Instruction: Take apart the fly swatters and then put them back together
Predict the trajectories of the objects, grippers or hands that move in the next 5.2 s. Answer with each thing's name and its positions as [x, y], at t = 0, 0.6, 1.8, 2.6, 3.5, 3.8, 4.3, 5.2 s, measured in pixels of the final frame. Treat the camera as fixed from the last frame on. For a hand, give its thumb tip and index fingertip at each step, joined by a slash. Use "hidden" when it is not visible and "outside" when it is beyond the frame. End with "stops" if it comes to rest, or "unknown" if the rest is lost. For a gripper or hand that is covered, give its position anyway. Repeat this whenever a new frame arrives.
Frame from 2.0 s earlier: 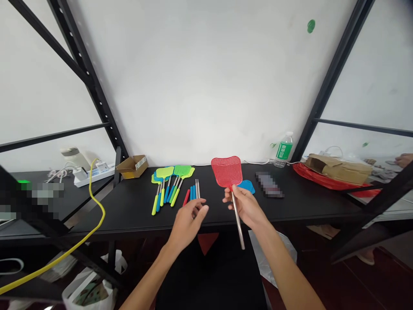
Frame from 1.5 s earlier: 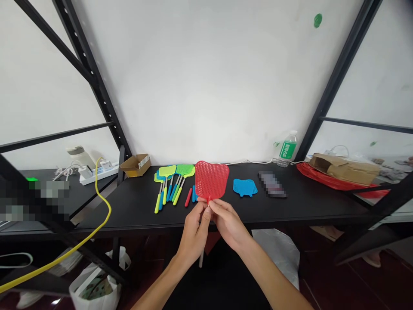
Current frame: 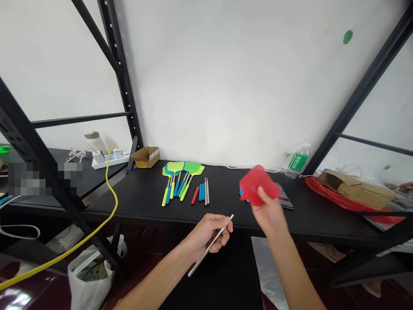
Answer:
red swatter head: [259, 185] [256, 196] [274, 195] stops
metal rod of red swatter: [210, 245] [207, 224] [219, 199] [217, 196] [219, 191] stops
red handle grip: [195, 195] [195, 195] [197, 195] [200, 192] [206, 191] stops
yellow swatter head: [198, 169] [198, 169] [198, 169] [198, 169] [201, 172] [204, 168] [286, 205] [318, 240]
metal rod of yellow swatter: [190, 180] [190, 180] [190, 180] [190, 180] [195, 182] [195, 179] [247, 205] [243, 210]
yellow handle grip: [185, 193] [185, 193] [185, 193] [185, 193] [194, 189] [191, 187] [229, 207] [208, 197]
left hand: [230, 216]/[231, 231] [215, 205]/[219, 198] [195, 202]/[193, 194] [196, 200]/[196, 199] [191, 197]/[195, 191] [186, 192]/[193, 187] [213, 208]/[224, 203] [189, 183]/[183, 203]
right hand: [261, 187]/[262, 179] [259, 195]/[264, 186] [225, 208]/[226, 206] [218, 220]/[214, 216] [218, 216]/[214, 208] [218, 215]/[215, 208] [244, 193]/[236, 210] [246, 205]/[236, 218]

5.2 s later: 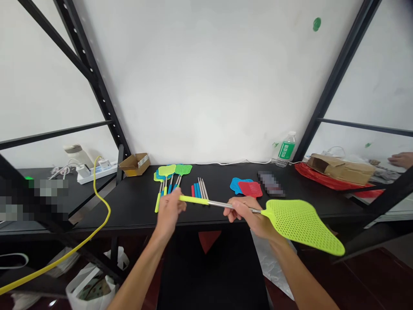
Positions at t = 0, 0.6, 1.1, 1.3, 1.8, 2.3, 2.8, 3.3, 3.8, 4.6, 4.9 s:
yellow swatter head: [302, 225] [244, 171] [248, 172] [236, 180] [209, 185] [229, 195] [228, 190] [244, 202] [248, 184] stops
metal rod of yellow swatter: [232, 207] [268, 221] [230, 218] [224, 212] [211, 229] [186, 223] [206, 210] [192, 230] [198, 230] [221, 196] [212, 198]
yellow handle grip: [194, 200] [181, 193] [190, 195] stops
left hand: [177, 188]/[173, 208] [181, 194]/[179, 195] [206, 203]/[207, 199] [225, 216]/[226, 209] [213, 207]/[216, 212] [208, 208]/[208, 209] [213, 208]/[215, 214] [207, 200]/[210, 209] [206, 198]/[208, 204] [183, 199]/[181, 192] [179, 200]/[180, 199]
right hand: [234, 201]/[226, 215] [246, 186]/[241, 192] [235, 188]/[224, 195] [226, 194]/[212, 195] [219, 201]/[214, 192] [225, 196]/[237, 177] [229, 194]/[230, 177] [246, 193]/[246, 184] [256, 186]/[258, 179] [221, 203]/[226, 215] [219, 203]/[221, 204]

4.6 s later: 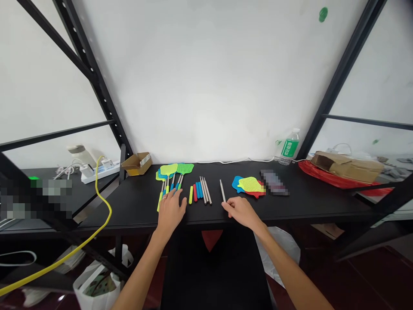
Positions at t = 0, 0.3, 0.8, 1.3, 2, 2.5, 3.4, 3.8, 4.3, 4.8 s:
metal rod of yellow swatter: [223, 195] [214, 196] [211, 197] [209, 190] stops
green swatter head: [185, 168] [185, 168] [185, 168] [185, 165] [223, 146] [278, 200] [245, 163] [244, 165] [214, 173] [228, 186]
metal rod of green swatter: [181, 180] [181, 180] [181, 180] [182, 178] [207, 165] [239, 198] [258, 208] [241, 211] [205, 199] [207, 209]
green handle grip: [179, 188] [179, 188] [181, 191] [181, 188] [195, 180] [213, 198] [180, 187] [188, 191] stops
left hand: [184, 197]/[183, 190] [181, 199]/[181, 197] [179, 199]/[177, 199] [181, 196]/[177, 205] [190, 190]/[190, 195] [196, 196]/[195, 207] [180, 193]/[177, 192] [189, 195]/[187, 193] [210, 202]/[213, 210] [213, 205]/[211, 217]
right hand: [223, 202]/[228, 214] [221, 202]/[223, 203] [216, 214]/[222, 219] [216, 213]/[214, 213] [222, 198]/[216, 194] [231, 189]/[235, 212] [249, 177]/[243, 183] [241, 180]/[235, 184] [216, 201]/[210, 194] [224, 194]/[219, 193]

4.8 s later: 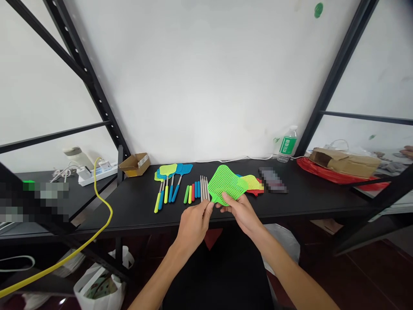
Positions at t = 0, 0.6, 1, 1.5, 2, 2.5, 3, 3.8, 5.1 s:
green swatter head: [226, 185] [253, 176] [231, 180] stops
metal rod of green swatter: [206, 208] [196, 228] [198, 222] [203, 215] [219, 193] [212, 194] stops
blue swatter head: [185, 169] [185, 169] [185, 169] [185, 169] [185, 169] [185, 169] [184, 172] [251, 175] [330, 200]
metal rod of blue swatter: [180, 180] [180, 180] [180, 180] [180, 180] [180, 180] [180, 180] [180, 184] [223, 184] [263, 183]
blue handle grip: [176, 194] [176, 194] [176, 194] [176, 194] [176, 194] [176, 194] [177, 197] [203, 191] [176, 179]
left hand: [212, 205]/[211, 217] [206, 198]/[213, 204] [207, 199]/[210, 195] [198, 193]/[199, 190] [188, 198]/[185, 190] [181, 196]/[182, 197] [178, 199]/[180, 197] [194, 196]/[199, 191] [166, 183]/[164, 198]
right hand: [223, 193]/[219, 193] [254, 177]/[259, 172] [257, 182]/[259, 175] [213, 237]/[201, 203] [219, 210]/[212, 199] [217, 206]/[214, 195] [216, 207]/[218, 208] [227, 190]/[218, 192] [265, 181]/[254, 183]

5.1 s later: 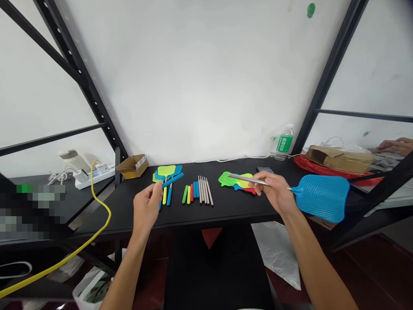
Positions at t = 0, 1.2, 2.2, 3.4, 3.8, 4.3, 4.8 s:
blue swatter head: [322, 197] [204, 174] [241, 178] [242, 166] stops
metal rod of blue swatter: [258, 182] [199, 228] [188, 225] [214, 195] [209, 194] stops
blue handle grip: [172, 180] [177, 195] [177, 195] [175, 195] [179, 192] stops
left hand: [163, 184]/[161, 199] [208, 202]/[210, 210] [206, 201]/[210, 208] [179, 195]/[178, 189] [174, 198]/[172, 199] [174, 201]/[178, 196] [175, 202]/[179, 197]
right hand: [261, 179]/[251, 182] [214, 199]/[207, 200] [245, 177]/[247, 176] [220, 203]/[222, 210] [218, 203]/[219, 204] stops

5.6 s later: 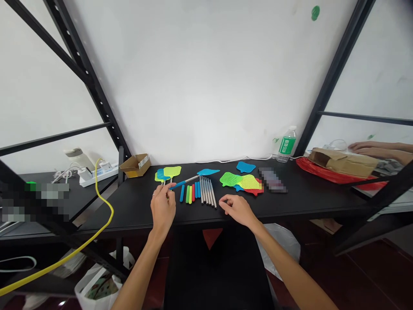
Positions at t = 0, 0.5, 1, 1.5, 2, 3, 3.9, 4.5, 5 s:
blue swatter head: [208, 172] [272, 192] [276, 198] [307, 204] [250, 165] [221, 182] [228, 194] [262, 172] [267, 225]
metal rod of blue swatter: [192, 178] [237, 195] [235, 198] [245, 187] [236, 214] [182, 209] [182, 210] [200, 201] [202, 199]
blue handle grip: [177, 185] [210, 195] [203, 198] [169, 187] [182, 191] stops
left hand: [169, 191]/[176, 185] [197, 197]/[203, 192] [185, 191]/[185, 207] [168, 189]/[167, 189] [188, 195]/[188, 193] [203, 200]/[204, 199] [205, 204]/[209, 204] [202, 201]/[203, 212] [202, 200]/[204, 209]
right hand: [221, 202]/[220, 205] [234, 183]/[225, 200] [230, 189]/[226, 209] [243, 182]/[235, 182] [228, 189]/[225, 195] [238, 182]/[234, 178] [239, 194]/[233, 194] [274, 174]/[271, 171] [256, 201]/[250, 196]

